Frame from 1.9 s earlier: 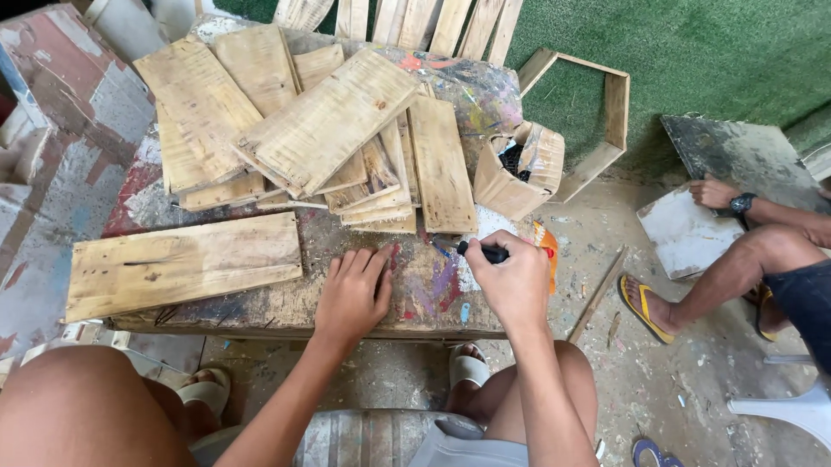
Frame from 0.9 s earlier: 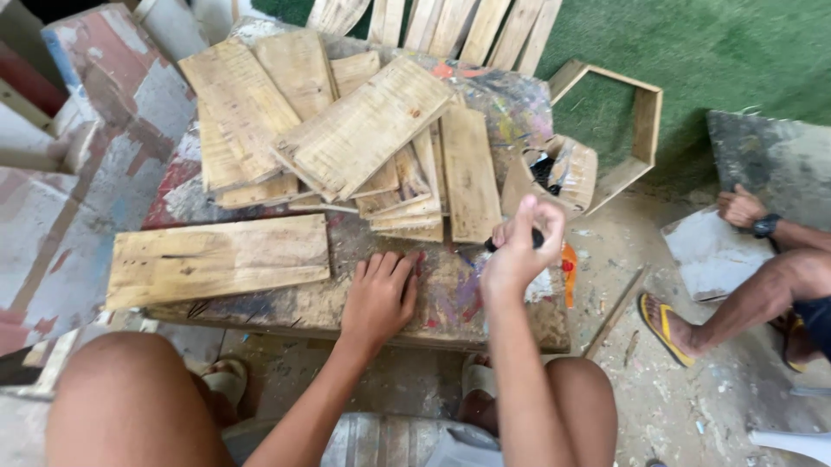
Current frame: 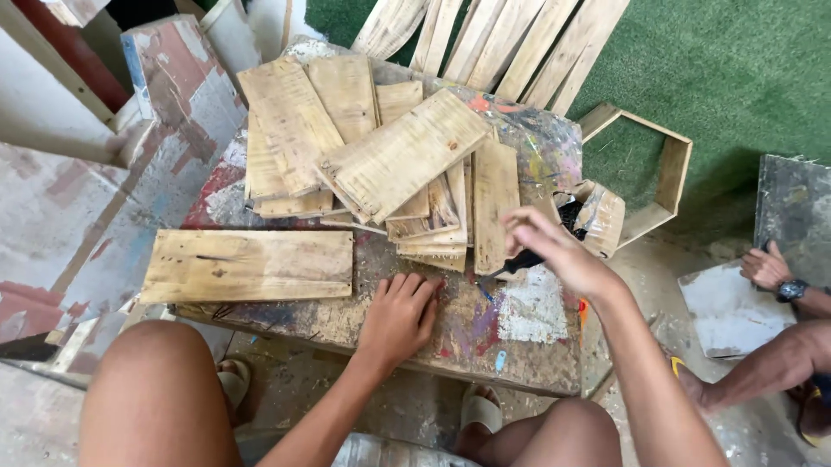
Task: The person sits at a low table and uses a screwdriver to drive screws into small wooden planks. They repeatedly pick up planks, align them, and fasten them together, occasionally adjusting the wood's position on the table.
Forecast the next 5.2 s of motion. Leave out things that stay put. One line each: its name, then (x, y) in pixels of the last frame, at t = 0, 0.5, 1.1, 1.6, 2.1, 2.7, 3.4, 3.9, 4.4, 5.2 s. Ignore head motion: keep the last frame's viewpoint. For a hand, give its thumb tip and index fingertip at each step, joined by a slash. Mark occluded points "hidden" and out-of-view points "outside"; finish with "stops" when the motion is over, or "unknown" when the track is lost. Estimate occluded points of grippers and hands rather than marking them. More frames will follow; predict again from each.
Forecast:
black-handled screwdriver: (522, 261) (505, 280) (523, 274) (508, 273) (518, 268) (530, 263) (522, 256) (515, 272) (520, 267) (524, 265)
left hand: (433, 305)/(439, 284) (434, 295)/(440, 276) (388, 298)/(387, 301) (405, 291)/(411, 287) (405, 292)/(416, 283) (378, 284)/(396, 281) (356, 280)/(361, 268) (344, 286)/(348, 264) (342, 288)/(345, 260) (342, 287)/(338, 262)
right hand: (516, 226)/(497, 222) (505, 299)/(516, 291) (533, 276)/(534, 285) (502, 283)/(484, 257) (507, 276)/(499, 273) (554, 228)/(525, 265) (516, 232)/(504, 237) (551, 230)/(558, 225) (561, 222)/(568, 218) (533, 254)/(548, 259)

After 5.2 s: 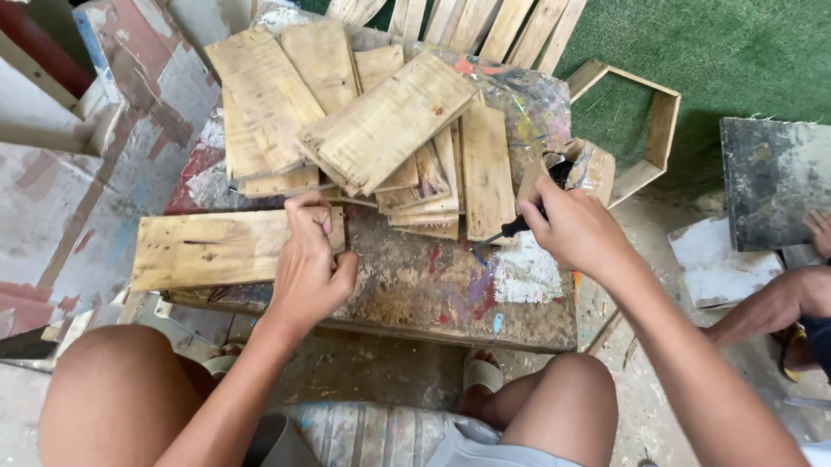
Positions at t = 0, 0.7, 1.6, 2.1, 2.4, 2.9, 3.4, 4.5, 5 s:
black-handled screwdriver: (515, 226) (521, 237) (510, 227) (512, 232) (508, 228) (515, 236) (498, 233) (506, 229) (506, 224)
left hand: (334, 260)/(328, 235) (334, 258)/(332, 232) (334, 258)/(330, 231) (326, 256)/(320, 230) (325, 256)/(323, 227) (326, 256)/(322, 228) (344, 256)/(340, 229) (337, 254)/(335, 226) (346, 256)/(352, 229)
right hand: (524, 214)/(538, 218) (528, 238)/(521, 226) (489, 234)/(511, 225) (512, 242)/(499, 215) (514, 228)/(505, 211) (517, 234)/(528, 219) (474, 238)/(503, 215) (503, 215)/(501, 201) (509, 226)/(490, 210)

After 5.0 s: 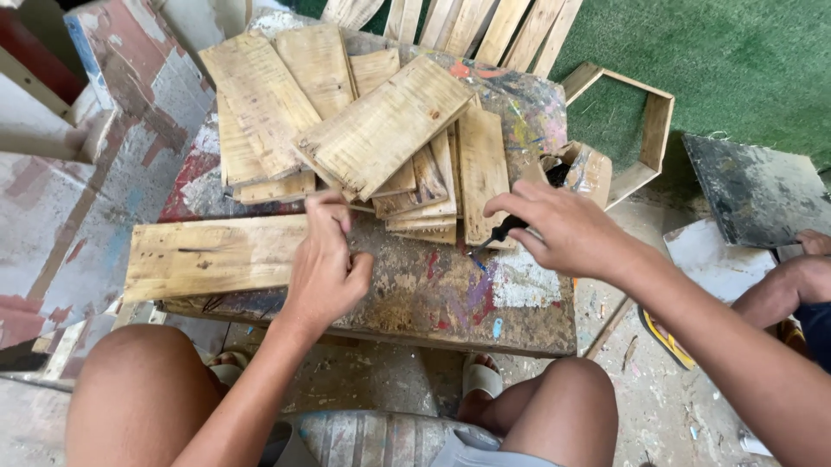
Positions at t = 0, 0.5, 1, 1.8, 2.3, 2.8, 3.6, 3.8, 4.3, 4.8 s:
black-handled screwdriver: (506, 228) (523, 213) (541, 198) (587, 237) (573, 234) (573, 242) (571, 246) (565, 246) (563, 248) (570, 241)
left hand: (346, 262)/(352, 234) (469, 258)/(465, 247) (468, 258)/(463, 257) (479, 259)/(480, 254) (464, 256)/(458, 252) (471, 248)/(466, 241) (444, 258)/(438, 261) (447, 256)/(438, 258) (550, 297)/(512, 265) (397, 190)/(352, 83)
right hand: (510, 230)/(490, 214) (521, 228)/(511, 236) (555, 211)/(556, 218) (582, 249)/(599, 275) (572, 248)/(588, 269) (572, 252)/(589, 272) (573, 257)/(587, 273) (567, 256)/(585, 272) (564, 261)/(583, 273) (570, 255)/(594, 265)

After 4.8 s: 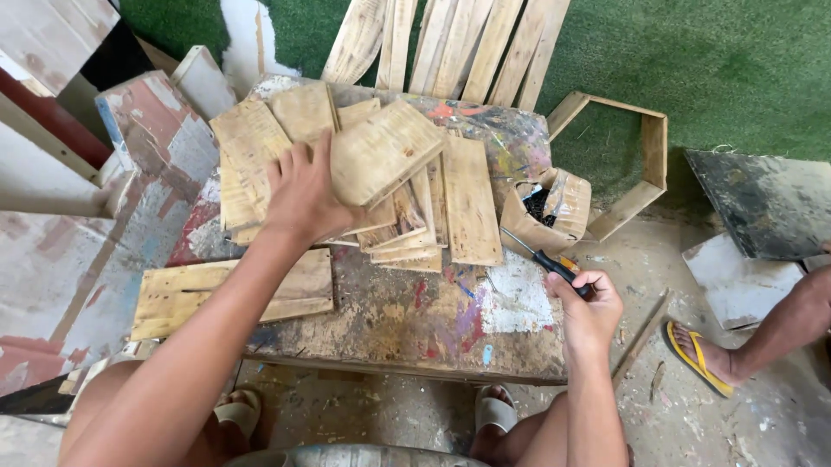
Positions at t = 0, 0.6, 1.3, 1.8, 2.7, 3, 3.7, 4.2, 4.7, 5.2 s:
black-handled screwdriver: (548, 263) (593, 268) (607, 272) (597, 277) (533, 317) (530, 317) (526, 313) (523, 310) (517, 311) (510, 315)
short wooden plank with a brown knot: (370, 158) (394, 370) (418, 353) (415, 349) stops
left hand: (372, 224)/(327, 132) (332, 376)/(390, 386) (333, 413)/(373, 380) (399, 406)/(369, 343) (484, 376)/(458, 304) (484, 374)/(458, 304) (477, 392)/(459, 301) stops
right hand: (550, 277)/(573, 286) (612, 276)/(630, 280) (637, 277)/(648, 282) (632, 276)/(634, 284) (580, 280)/(560, 306) (578, 282)/(558, 304) (490, 309)/(480, 312) (523, 297)/(539, 290) (527, 323)/(510, 308) (550, 310)/(531, 315)

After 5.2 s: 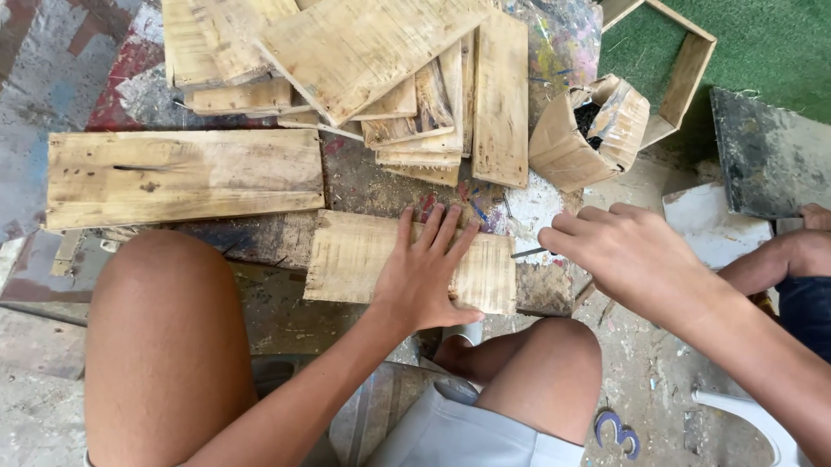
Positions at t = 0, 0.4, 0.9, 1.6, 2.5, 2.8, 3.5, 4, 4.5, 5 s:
black-handled screwdriver: (544, 249) (665, 241) (619, 300) (561, 279) (548, 256) (552, 262) (557, 252) (553, 258) (557, 261) (590, 277)
short wooden plank with a brown knot: (412, 265) (435, 260) (395, 245) stops
left hand: (484, 318)/(476, 222) (490, 310)/(486, 207) (469, 302)/(460, 202) (469, 295)/(459, 203) (466, 298)/(458, 207) (471, 292)/(460, 200) (474, 292)/(461, 200) (462, 294)/(460, 202) stops
right hand: (593, 249)/(572, 253) (682, 258)/(678, 235) (620, 317)/(614, 301) (560, 284)/(556, 272) (534, 261)/(532, 245) (557, 279)/(549, 247) (555, 228)/(572, 220) (632, 216)/(610, 250) (629, 223)/(631, 227) (547, 206)/(546, 231)

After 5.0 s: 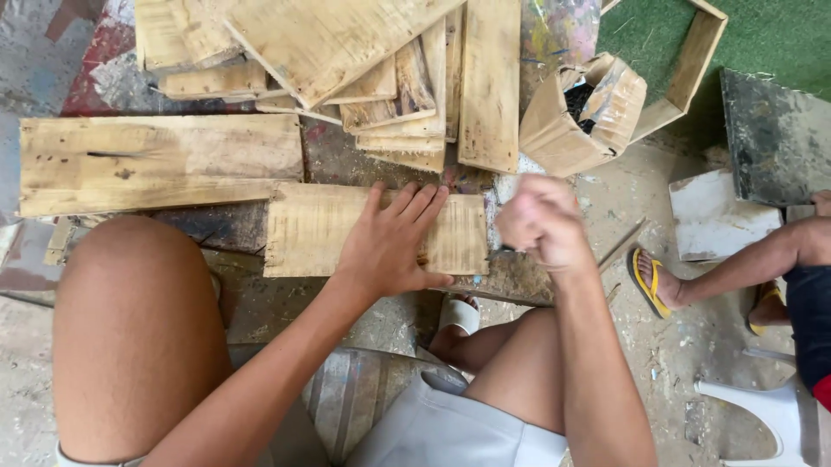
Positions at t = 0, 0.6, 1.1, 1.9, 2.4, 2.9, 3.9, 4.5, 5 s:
black-handled screwdriver: (573, 270) (620, 294) (641, 386) (630, 250) (494, 329) (453, 244) (411, 279) (437, 268) (517, 274)
short wooden plank with a brown knot: (378, 232) (427, 240) (468, 275) (471, 244) (476, 239) (456, 241) (462, 235) (460, 235) (469, 235)
left hand: (448, 289)/(443, 193) (482, 300)/(482, 184) (518, 347)/(507, 220) (416, 278)/(451, 207) (419, 228)/(427, 215) (374, 235)/(384, 214) (385, 264)/(386, 220) (391, 273)/(391, 221) (408, 318)/(420, 240)
right hand: (529, 196)/(529, 222) (589, 261)/(569, 256) (607, 338)/(583, 324) (592, 230)/(586, 221) (554, 268)/(527, 290) (533, 179)/(496, 197) (461, 216)/(432, 239) (508, 208)/(474, 225) (618, 240)/(576, 246)

